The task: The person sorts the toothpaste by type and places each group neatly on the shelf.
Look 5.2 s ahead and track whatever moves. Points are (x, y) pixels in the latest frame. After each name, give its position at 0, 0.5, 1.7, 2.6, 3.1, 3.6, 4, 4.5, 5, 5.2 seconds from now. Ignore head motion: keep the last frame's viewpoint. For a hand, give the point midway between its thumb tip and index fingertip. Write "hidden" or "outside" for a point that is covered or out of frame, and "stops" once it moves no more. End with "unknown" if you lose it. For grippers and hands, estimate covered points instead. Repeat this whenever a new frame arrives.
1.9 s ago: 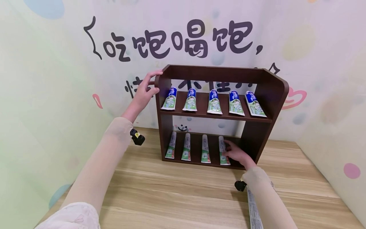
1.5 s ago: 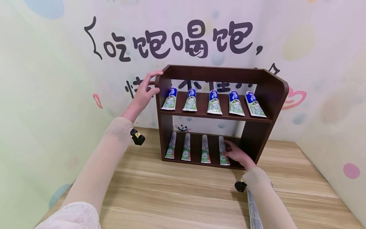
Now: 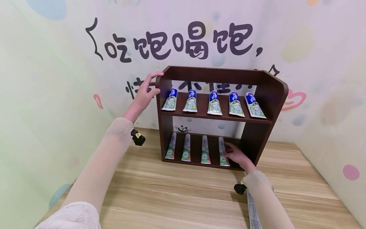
right hand: (223, 148) (223, 149) (223, 148) (225, 146) (229, 152) (236, 163) (244, 175) (252, 193) (247, 200) (244, 198)

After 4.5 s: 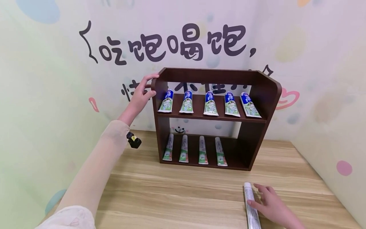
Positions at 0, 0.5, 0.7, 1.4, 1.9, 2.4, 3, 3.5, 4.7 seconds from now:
white and green toothpaste tube: (252, 206) (250, 206) (249, 205) (251, 205) (252, 201) (260, 200) (260, 200) (259, 201) (246, 182)
right hand: (250, 192) (245, 199) (242, 197) (237, 193) (242, 191) (249, 188) (252, 194) (251, 194) (242, 176)

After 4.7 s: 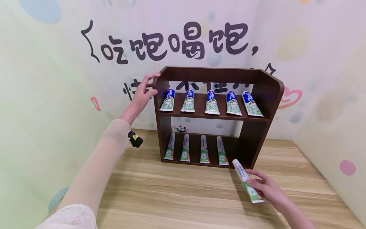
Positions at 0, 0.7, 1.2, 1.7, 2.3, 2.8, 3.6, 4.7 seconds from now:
white and green toothpaste tube: (248, 181) (244, 166) (241, 163) (240, 162) (241, 161) (243, 161) (242, 157) (240, 152)
right hand: (244, 176) (243, 165) (240, 164) (240, 166) (243, 169) (244, 171) (243, 167) (238, 163)

